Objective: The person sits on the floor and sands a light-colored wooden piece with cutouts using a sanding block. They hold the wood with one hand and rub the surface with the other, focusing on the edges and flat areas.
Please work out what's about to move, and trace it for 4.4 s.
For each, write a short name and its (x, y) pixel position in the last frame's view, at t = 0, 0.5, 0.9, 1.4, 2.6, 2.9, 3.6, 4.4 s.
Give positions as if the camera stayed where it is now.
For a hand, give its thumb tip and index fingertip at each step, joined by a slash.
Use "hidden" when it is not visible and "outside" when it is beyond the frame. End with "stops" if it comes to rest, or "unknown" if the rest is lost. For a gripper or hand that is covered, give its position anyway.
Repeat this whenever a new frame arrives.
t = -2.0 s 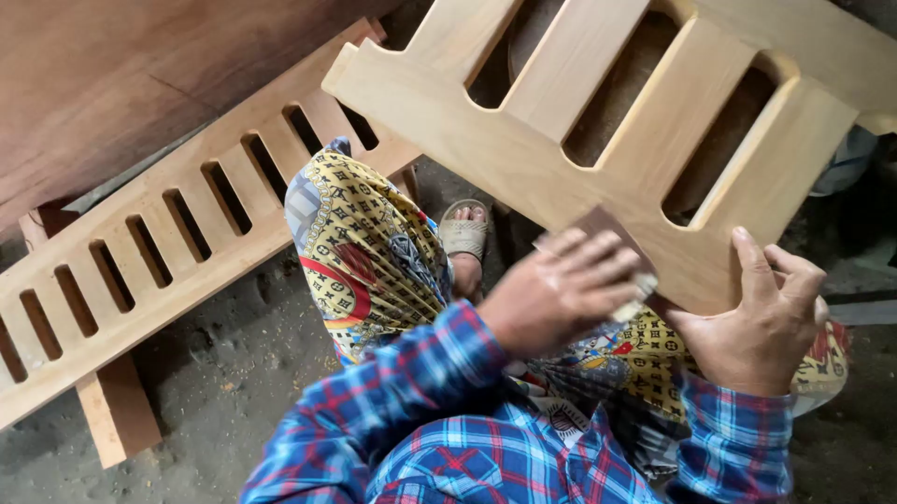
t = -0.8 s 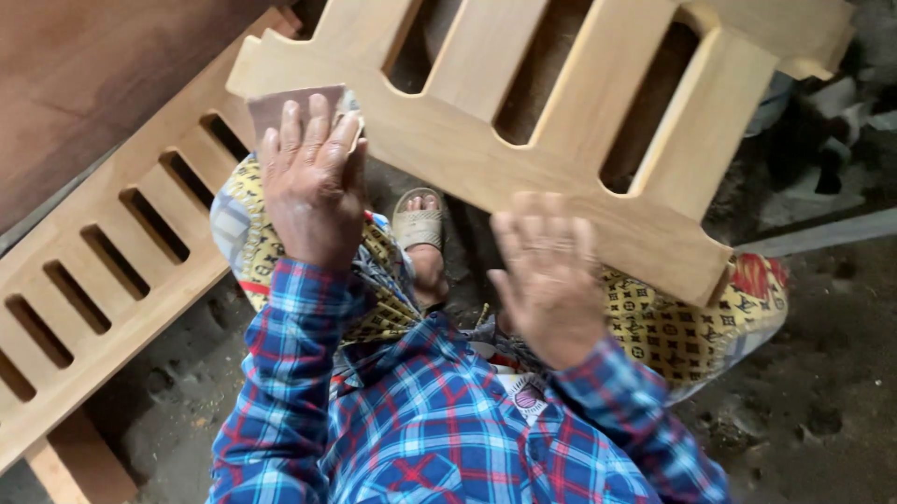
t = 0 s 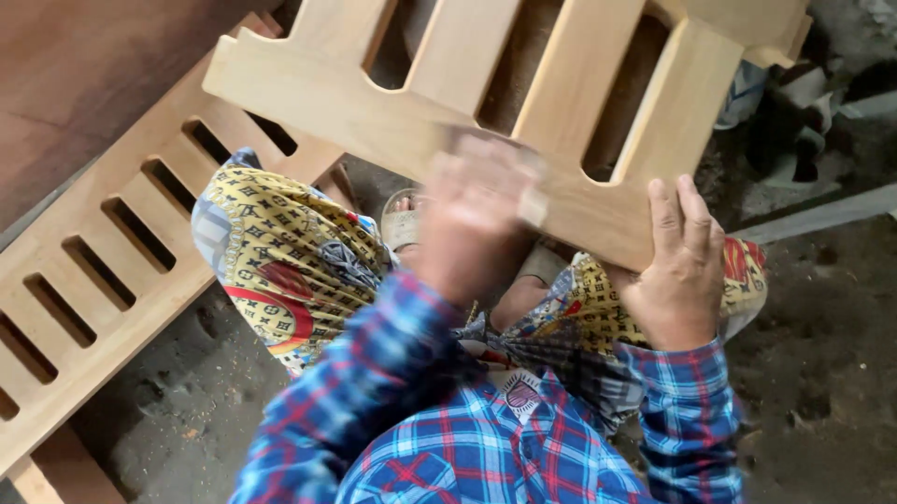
brown sandpaper sanding block: (491, 175) (268, 87) (489, 205) (485, 200) (317, 149) (415, 183) (393, 155) (284, 92)
left hand: (511, 202)/(510, 161) (325, 101)/(316, 68) (515, 245)/(533, 213) (509, 220)/(526, 195) (343, 171)/(368, 133) (434, 216)/(461, 192) (417, 176)/(430, 159) (326, 109)/(330, 77)

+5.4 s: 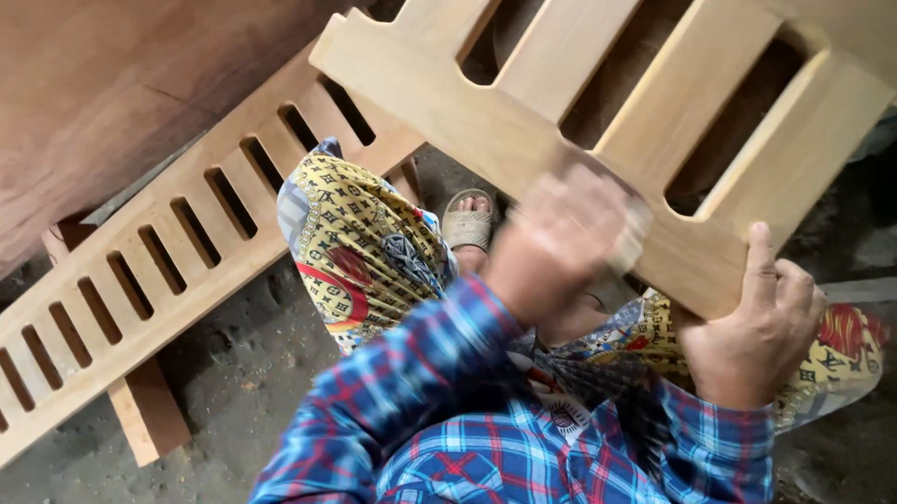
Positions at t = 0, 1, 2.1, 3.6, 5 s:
brown sandpaper sanding block: (596, 210) (581, 193) (635, 245) (556, 182) (682, 316)
short light wooden panel with three slots: (624, 73) (621, 55) (618, 70) (607, 76) (694, 87)
left hand: (607, 240)/(620, 192) (559, 212)/(586, 138) (491, 115)/(506, 74) (488, 115)/(502, 71) (558, 253)/(527, 193)
right hand: (689, 287)/(763, 225) (566, 241)/(599, 159) (599, 264)/(606, 218) (502, 203)/(507, 154) (676, 348)/(672, 281)

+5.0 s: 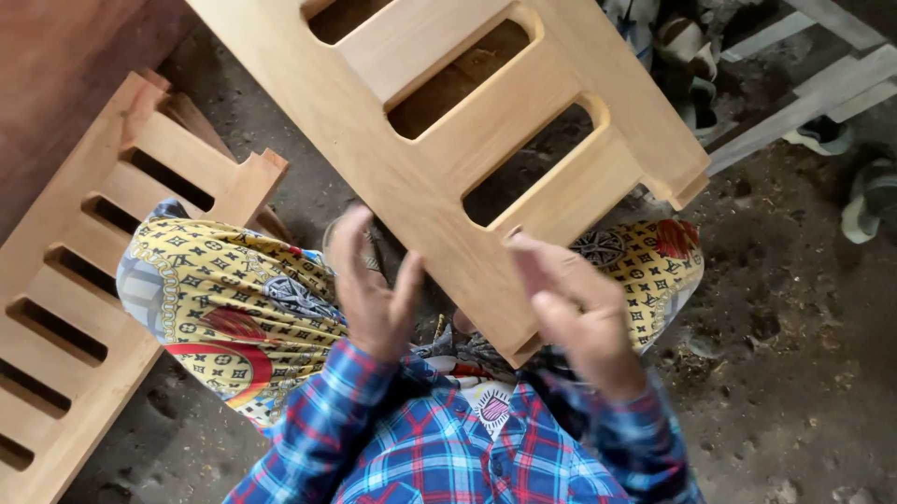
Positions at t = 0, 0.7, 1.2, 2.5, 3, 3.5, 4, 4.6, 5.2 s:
brown sandpaper sanding block: (533, 269) (673, 152) (590, 219) (572, 186) (552, 4) (567, 207) (571, 18) (577, 118) (542, 222)
short light wooden panel with three slots: (462, 76) (460, 67) (434, 42) (416, 14) (405, 12) (402, 7) (418, 16) (414, 16) (416, 25)
left hand: (418, 254)/(367, 210) (432, 247)/(394, 197) (325, 194)/(277, 138) (412, 157)/(409, 94) (410, 160)/(404, 95) (402, 149)/(398, 91) (403, 151)/(407, 96) (404, 149)/(406, 91) (397, 152)/(410, 98)
right hand: (539, 297)/(513, 243) (654, 171)/(656, 121) (577, 243)/(575, 199) (558, 213)/(543, 182) (539, 28)/outside (562, 236)/(544, 203) (560, 37)/outside (558, 136)/(545, 110) (526, 246)/(506, 219)

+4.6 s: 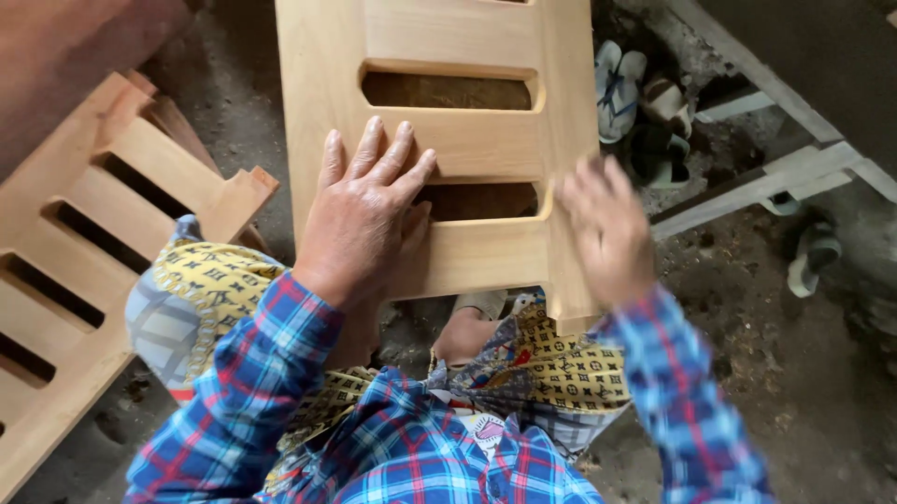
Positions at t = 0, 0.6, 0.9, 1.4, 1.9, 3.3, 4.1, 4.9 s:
brown sandpaper sanding block: (591, 193) (552, 290) (567, 265) (611, 194) (592, 264) (576, 272) (555, 189) (581, 142)
short light wooden panel with three slots: (450, 87) (449, 94) (450, 97) (453, 94) (451, 117) stops
left hand: (424, 209)/(434, 155) (415, 209)/(434, 160) (413, 207)/(431, 162) (384, 193)/(341, 112) (352, 208)/(312, 114) (324, 202)/(285, 122) (367, 98)/(311, 34) (366, 100)/(317, 36)
right hand: (571, 207)/(561, 182) (534, 311)/(518, 284) (563, 285)/(543, 261) (587, 214)/(610, 169) (572, 279)/(567, 272) (562, 293)/(586, 264) (532, 227)/(539, 179) (585, 153)/(595, 183)

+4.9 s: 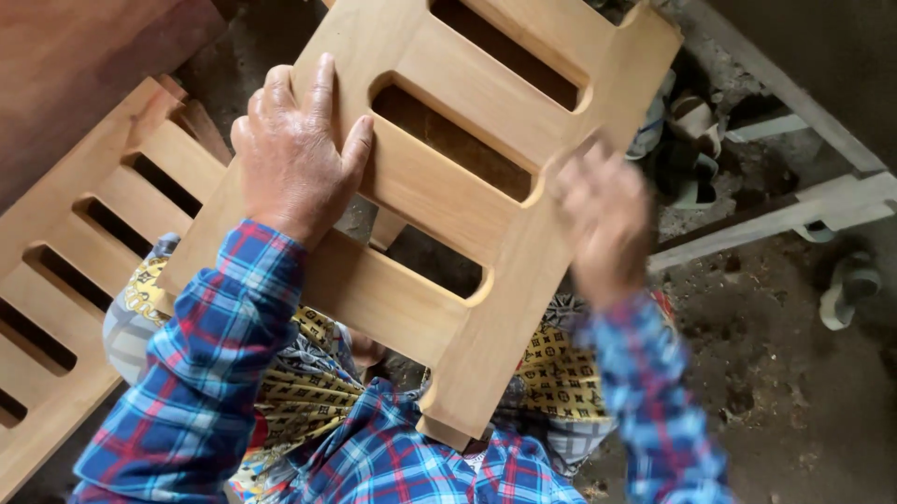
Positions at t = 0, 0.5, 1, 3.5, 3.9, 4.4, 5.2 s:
brown sandpaper sanding block: (586, 171) (643, 54) (511, 304) (489, 353) (572, 210) (475, 375) (475, 359)
short light wooden panel with three slots: (455, 139) (447, 140) (447, 136) (444, 149) (449, 150) stops
left hand: (369, 121)/(323, 58) (365, 122)/(317, 61) (368, 121)/(320, 63) (364, 115)/(324, 120) stops
right hand: (590, 182)/(598, 214) (630, 60)/(640, 43) (499, 335)/(488, 310) (480, 386)/(463, 361) (564, 222)/(559, 206) (476, 406)/(470, 373) (469, 395)/(460, 367)

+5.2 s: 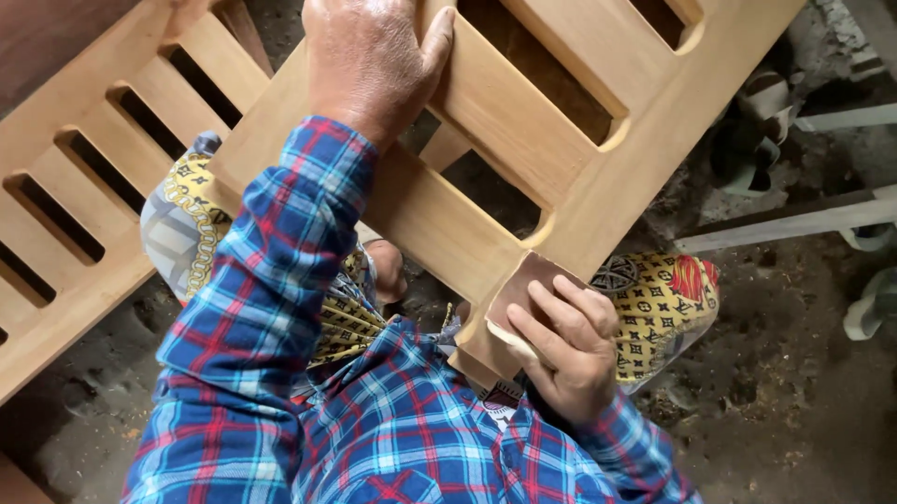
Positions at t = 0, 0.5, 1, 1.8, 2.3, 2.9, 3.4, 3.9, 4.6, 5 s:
brown sandpaper sanding block: (533, 300) (743, 49) (653, 155) (692, 90) (553, 364) (478, 322) (400, 185) (550, 325) (443, 228) (501, 247)
short light wooden panel with three slots: (541, 73) (541, 58) (544, 49) (544, 55) (549, 83) (549, 83) (566, 84) (564, 85) (556, 73) (557, 81)
left hand: (449, 10)/(402, 17) (451, 8)/outside (449, 12)/outside (454, 14)/outside (493, 168)/(505, 117) (475, 295)/(499, 254) (432, 254)/(444, 220) (549, 378)/(571, 360) (474, 281)/(489, 262) (509, 282)/(526, 261)
right hand: (520, 335)/(516, 305) (713, 67)/(728, 45) (636, 171)/(644, 147) (665, 109)/(710, 81) (586, 374)/(559, 368) (617, 334)/(595, 286) (600, 309)/(639, 267) (631, 315)/(648, 266) (569, 292)/(636, 257) (566, 285)/(643, 257)

